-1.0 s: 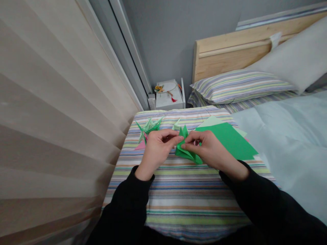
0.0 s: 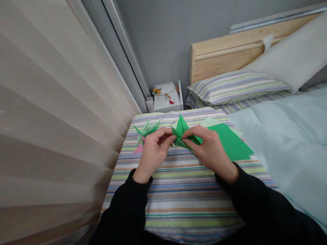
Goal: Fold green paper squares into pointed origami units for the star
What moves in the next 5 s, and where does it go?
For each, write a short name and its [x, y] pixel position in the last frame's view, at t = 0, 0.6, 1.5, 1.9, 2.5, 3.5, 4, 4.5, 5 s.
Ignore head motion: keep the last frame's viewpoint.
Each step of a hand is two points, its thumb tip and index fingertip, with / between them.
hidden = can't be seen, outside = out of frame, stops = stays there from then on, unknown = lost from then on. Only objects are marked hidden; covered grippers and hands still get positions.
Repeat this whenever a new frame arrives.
green folded origami paper: [182, 134] [184, 133] [183, 136] [181, 136] [180, 145] [182, 152] [180, 150] stops
left hand: [178, 137]/[177, 139] [180, 140]/[178, 127] [183, 142]/[179, 128] [182, 139]/[181, 133] [178, 137]/[177, 138] [183, 141]/[182, 135] [180, 137]/[185, 133] [180, 138]/[185, 133] [182, 140]/[188, 133]
right hand: [183, 139]/[182, 141] [188, 136]/[191, 137] [186, 138]/[187, 142] [183, 137]/[184, 139] [177, 144]/[183, 148] [183, 136]/[184, 139] [184, 134]/[186, 135] stops

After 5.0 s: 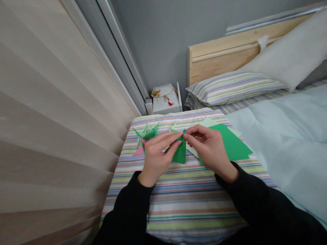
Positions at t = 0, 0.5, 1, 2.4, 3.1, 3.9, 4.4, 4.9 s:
green folded origami paper: [179, 150] [178, 153] [179, 143] [177, 150] [180, 153] [190, 135] [181, 131] [180, 135]
left hand: [180, 141]/[186, 135] [179, 142]/[180, 136] [176, 137]/[173, 135] [177, 139]/[177, 144] [181, 140]/[181, 144] [177, 137]/[177, 143] [173, 132]/[169, 135] [187, 148]/[181, 128]
right hand: [182, 136]/[185, 137] [178, 140]/[179, 140] [190, 129]/[195, 135] [189, 129]/[190, 134] [184, 137]/[190, 144] [178, 139]/[180, 139] [188, 131]/[188, 132] [180, 141]/[180, 133]

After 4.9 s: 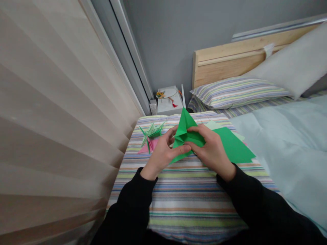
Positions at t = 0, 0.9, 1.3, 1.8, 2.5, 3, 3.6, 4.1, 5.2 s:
green folded origami paper: [186, 135] [176, 130] [176, 130] [184, 129] [194, 175] [179, 142] [179, 136] [179, 132] [183, 127]
left hand: [193, 148]/[187, 129] [162, 123]/[168, 119] [160, 124]/[169, 121] [159, 125]/[167, 119] [189, 158]/[192, 158] [175, 136]/[175, 131] [174, 130]/[162, 125] [167, 129]/[165, 124] [177, 135]/[179, 136]
right hand: [186, 141]/[186, 133] [198, 125]/[201, 126] [200, 123]/[201, 124] [205, 121]/[206, 121] [184, 143]/[189, 139] [185, 138]/[190, 126] [191, 133]/[200, 123] [200, 124]/[209, 116] [180, 152]/[180, 134]

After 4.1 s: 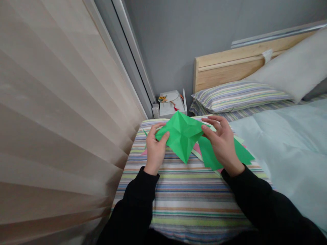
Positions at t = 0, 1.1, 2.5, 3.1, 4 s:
green folded origami paper: [181, 135] [184, 130] [180, 154] [180, 142] [182, 136]
left hand: [170, 132]/[167, 127] [178, 137]/[180, 138] [182, 135]/[172, 135] [171, 133]/[167, 134] [177, 133]/[168, 130]
right hand: [200, 127]/[208, 119] [182, 153]/[182, 136] [199, 139]/[192, 129] [193, 137]/[200, 140] [189, 141]/[190, 141]

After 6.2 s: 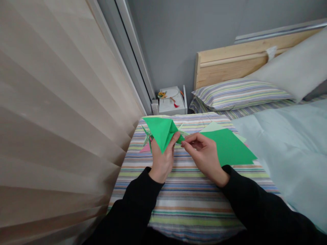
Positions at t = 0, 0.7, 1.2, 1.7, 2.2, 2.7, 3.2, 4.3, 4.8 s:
green folded origami paper: [165, 132] [177, 138] [181, 159] [180, 165] [178, 165] [180, 169] [178, 169] [177, 167] [180, 163]
left hand: [181, 132]/[172, 132] [171, 130]/[175, 119] [186, 146]/[186, 147] [192, 158]/[186, 159] [190, 158]/[186, 159] [190, 162]/[183, 164] [195, 155]/[187, 160] [187, 160]/[184, 162] [187, 151]/[185, 157]
right hand: [181, 143]/[185, 145] [194, 143]/[194, 147] [193, 142]/[196, 146] [189, 150]/[195, 153] [188, 152]/[195, 154] [187, 155]/[195, 158] [187, 158]/[192, 159] [184, 156]/[190, 159] [186, 150]/[193, 152]

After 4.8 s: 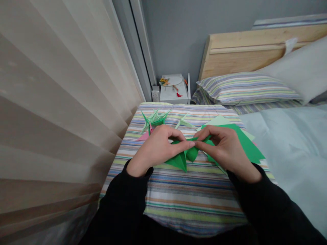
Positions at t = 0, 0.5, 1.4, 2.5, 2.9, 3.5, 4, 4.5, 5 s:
green folded origami paper: [182, 157] [184, 158] [178, 165] [193, 158] [192, 155] [195, 150] [195, 150] [193, 134] [194, 140]
left hand: [192, 144]/[188, 150] [194, 144]/[189, 150] [189, 153]/[183, 155] [199, 146]/[191, 140] [195, 141]/[189, 140] [197, 139]/[191, 142] [193, 135]/[192, 140] [190, 131]/[184, 127] [191, 136]/[187, 132]
right hand: [191, 142]/[198, 146] [194, 140]/[200, 141] [192, 144]/[197, 147] [193, 132]/[199, 129] [190, 141]/[196, 142] [191, 136]/[199, 140] [189, 142]/[189, 142] [201, 129]/[199, 126] [196, 135]/[192, 137]

